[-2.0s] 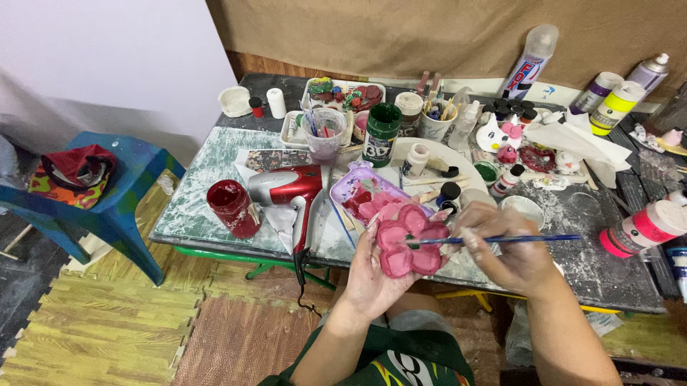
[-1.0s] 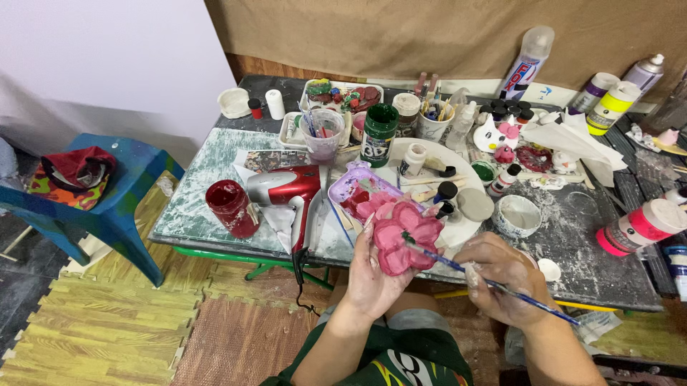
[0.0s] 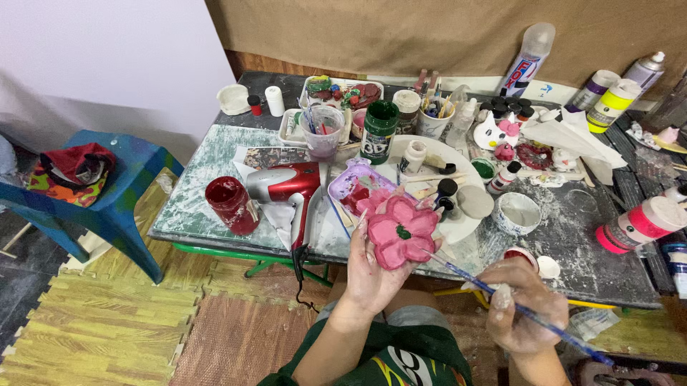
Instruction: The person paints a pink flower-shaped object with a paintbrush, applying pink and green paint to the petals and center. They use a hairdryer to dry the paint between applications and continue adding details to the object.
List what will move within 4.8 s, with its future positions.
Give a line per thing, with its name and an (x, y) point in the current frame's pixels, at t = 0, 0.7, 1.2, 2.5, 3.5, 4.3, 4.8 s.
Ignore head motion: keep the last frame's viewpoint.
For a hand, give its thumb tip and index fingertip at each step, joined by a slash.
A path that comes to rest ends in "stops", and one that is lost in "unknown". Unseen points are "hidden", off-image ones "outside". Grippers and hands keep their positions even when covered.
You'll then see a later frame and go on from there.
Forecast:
blue-handled paintbrush: (515, 307) (474, 303) (475, 306) (466, 299) (460, 307) (483, 305) (498, 302)
left hand: (362, 218)/(405, 202) (369, 233)/(391, 209) (366, 237)/(387, 210) (360, 238)/(390, 217) (349, 238)/(380, 214) (347, 236)/(381, 214) (350, 230)/(387, 210)
right hand: (498, 291)/(511, 298) (456, 280)/(466, 293) (454, 284)/(457, 295) (445, 278)/(441, 284) (441, 292)/(453, 293) (462, 295)/(485, 290) (481, 293)/(496, 287)

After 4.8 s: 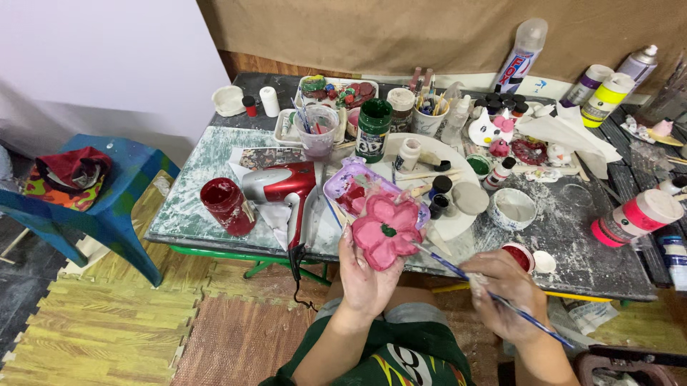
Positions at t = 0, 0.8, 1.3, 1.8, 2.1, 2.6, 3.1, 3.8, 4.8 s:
blue-handled paintbrush: (493, 296) (468, 308) (471, 304) (469, 305) (466, 303) (494, 284) (479, 284) (477, 294) (499, 282)
right hand: (475, 288)/(490, 281) (445, 294)/(459, 293) (448, 289)/(466, 287) (444, 286)/(464, 290) (442, 287)/(462, 286) (477, 267)/(483, 270) (456, 278)/(465, 277) (453, 278)/(458, 286) (481, 269)/(492, 267)

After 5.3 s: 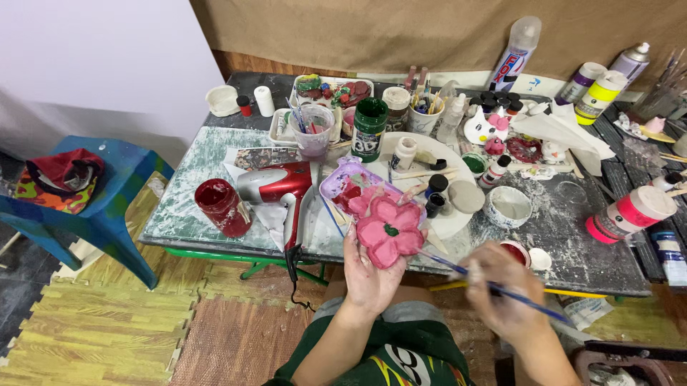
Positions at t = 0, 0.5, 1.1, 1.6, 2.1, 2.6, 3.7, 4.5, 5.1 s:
blue-handled paintbrush: (494, 286) (474, 302) (487, 294) (484, 288) (485, 289) (508, 252) (500, 257) (503, 267) (495, 261)
left hand: (350, 225)/(390, 203) (355, 235)/(388, 215) (354, 234)/(390, 214) (355, 237)/(389, 219) (356, 239)/(388, 218) (356, 239)/(391, 218) (354, 237)/(390, 216) (356, 233)/(391, 213) (358, 231)/(391, 211)
right hand: (469, 269)/(477, 271) (449, 279)/(468, 281) (464, 272)/(465, 285) (464, 269)/(467, 277) (464, 269)/(479, 271) (488, 237)/(496, 243) (477, 236)/(491, 244) (476, 243)/(489, 251) (470, 245)/(484, 248)

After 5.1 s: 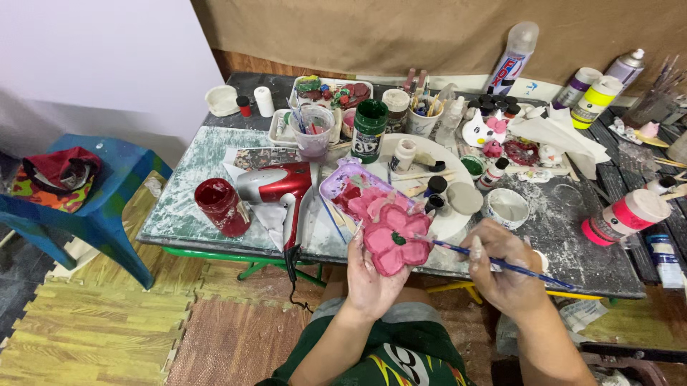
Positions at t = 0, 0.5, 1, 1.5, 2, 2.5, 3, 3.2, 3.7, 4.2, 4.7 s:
blue-handled paintbrush: (494, 261) (501, 254) (507, 256) (497, 277) (499, 275) (517, 264) (532, 263) (505, 289) (507, 288) (497, 279) (478, 294)
right hand: (470, 245)/(483, 248) (477, 241)/(489, 241) (480, 241)/(491, 245) (473, 265)/(489, 264) (476, 269)/(491, 262) (493, 246)/(504, 242) (538, 260)/(540, 260) (488, 277)/(497, 275) (487, 269)/(497, 270) (480, 267)/(489, 267) (458, 281)/(469, 277)

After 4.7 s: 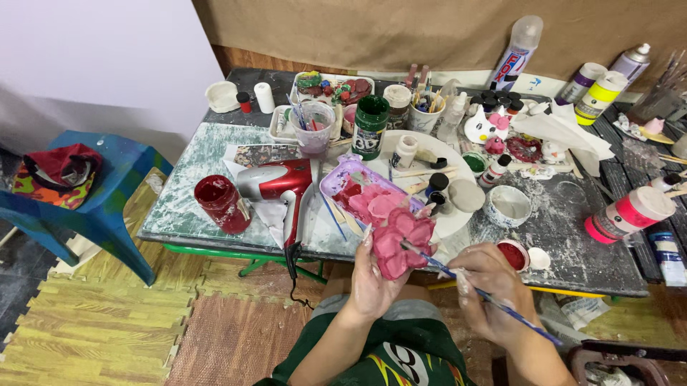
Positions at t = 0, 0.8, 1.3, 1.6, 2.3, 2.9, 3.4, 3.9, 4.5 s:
pink flower-shaped dish: (403, 243) (406, 244) (402, 243) (366, 221) (346, 219) (378, 232) (381, 236) stops
blue-handled paintbrush: (481, 293) (494, 275) (479, 290) (545, 220) (435, 210) (471, 252) (464, 259) (449, 290) (455, 290)
left hand: (366, 233)/(404, 215) (369, 234)/(404, 219) (373, 236)/(405, 217) (334, 227)/(360, 209) (317, 222)/(339, 201) (341, 231)/(371, 214) (347, 236)/(380, 216) stops
right hand: (461, 279)/(472, 275) (476, 261)/(483, 266) (460, 282)/(472, 272) (533, 211)/(548, 215) (424, 209)/(429, 206) (457, 244)/(468, 241) (447, 253)/(454, 249) (430, 279)/(443, 273) (432, 277)/(437, 282)

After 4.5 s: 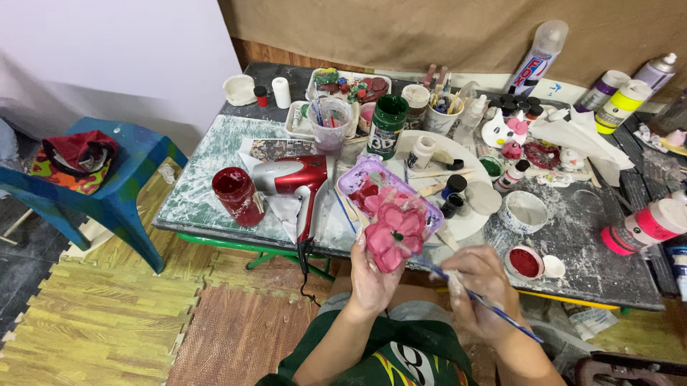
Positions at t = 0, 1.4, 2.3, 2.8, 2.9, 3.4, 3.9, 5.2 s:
blue-handled paintbrush: (470, 293) (536, 284) (477, 312) (474, 306) (476, 308) (526, 303) (496, 301) (509, 289)
right hand: (447, 279)/(453, 284) (540, 269)/(550, 280) (460, 286)/(466, 294) (463, 282)/(459, 294) (469, 285)/(463, 293) (522, 287)/(525, 291) (481, 285)/(475, 279) (493, 269)/(488, 271)

